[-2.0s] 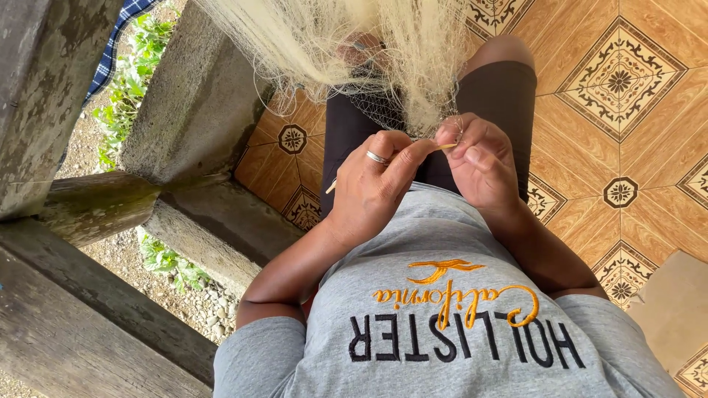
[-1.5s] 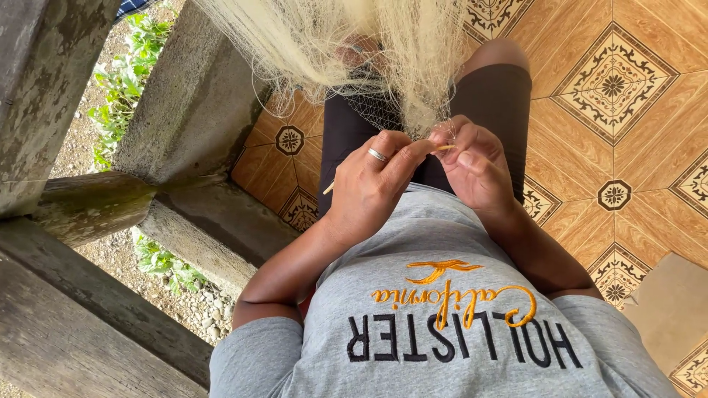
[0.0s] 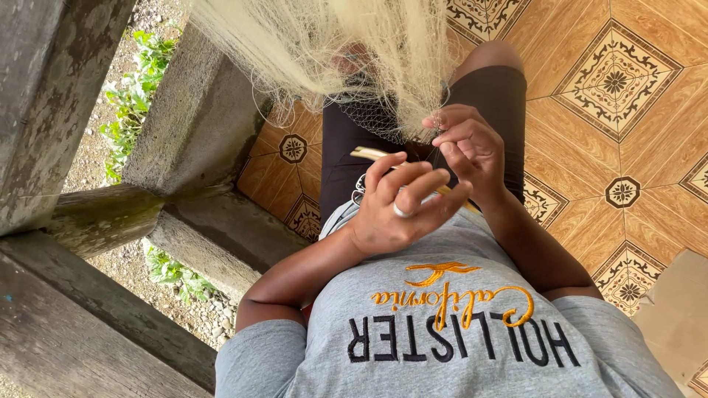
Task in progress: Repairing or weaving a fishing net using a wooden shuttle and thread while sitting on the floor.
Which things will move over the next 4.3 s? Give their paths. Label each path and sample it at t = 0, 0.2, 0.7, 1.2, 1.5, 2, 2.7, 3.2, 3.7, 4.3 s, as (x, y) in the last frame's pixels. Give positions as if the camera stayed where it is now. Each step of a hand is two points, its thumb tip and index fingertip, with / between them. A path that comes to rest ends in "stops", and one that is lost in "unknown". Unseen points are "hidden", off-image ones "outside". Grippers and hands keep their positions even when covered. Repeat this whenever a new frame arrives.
wooden netting shuttle: (418, 175) (455, 204) (402, 182) (393, 179) (386, 161) (392, 165) (397, 166) (374, 171) (372, 176) (378, 171)
cream nylon fishing net: (360, 50) (361, 49) (359, 52) (358, 55) (351, 58) (345, 65) (347, 65) stops
left hand: (448, 187)/(467, 190) (485, 266)/(494, 271) (425, 187)/(427, 160) (421, 176)/(417, 154) (406, 155)/(413, 171) (414, 161)/(417, 176) (418, 164)/(414, 184) (389, 161)/(401, 140) (407, 157)/(403, 153) (414, 156)/(415, 156)
right hand: (441, 143)/(435, 144) (441, 138)/(435, 139) (440, 138)/(434, 138) (435, 144)/(429, 140) (416, 150)/(412, 146) (413, 156)/(408, 149) (417, 154)/(418, 154) (428, 143)/(426, 145) (425, 148)/(425, 149) (413, 151)/(423, 156)

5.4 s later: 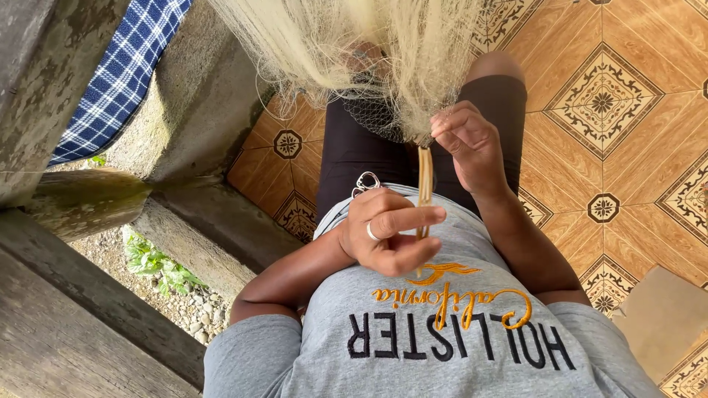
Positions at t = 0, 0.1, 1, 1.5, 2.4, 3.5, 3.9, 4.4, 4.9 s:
wooden netting shuttle: (424, 202) (416, 217) (396, 172) (379, 158) (399, 167) (398, 166) (403, 163) (405, 164) (410, 166)
left hand: (425, 247)/(443, 248) (413, 250)/(432, 250) (428, 160)/(440, 145) (415, 147)/(435, 142) (441, 166)/(449, 155) (422, 164)/(414, 138) (426, 154)/(429, 163) (427, 158)/(421, 176) (428, 162)/(422, 177)
right hand: (437, 133)/(436, 136) (437, 134)/(437, 136) (450, 150)/(446, 153) (448, 150)/(445, 152) (438, 154)/(437, 154) (442, 138)/(442, 135) (437, 145)/(437, 142) (432, 146)/(431, 142) (433, 150)/(430, 149)

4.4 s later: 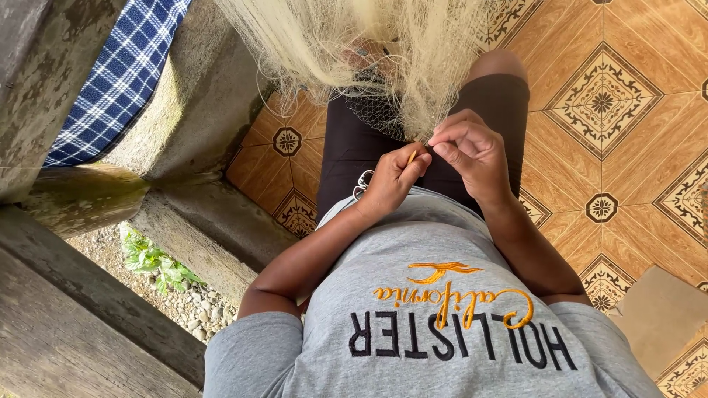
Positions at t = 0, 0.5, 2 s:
wooden netting shuttle: (407, 164) (411, 166) (393, 167)
cream nylon fishing net: (376, 51) (376, 51) outside
left hand: (428, 157)/(423, 175) (430, 162)/(424, 176) (385, 155)/(407, 155)
right hand: (434, 146)/(433, 142) (435, 150)/(432, 149) (496, 146)/(493, 146)

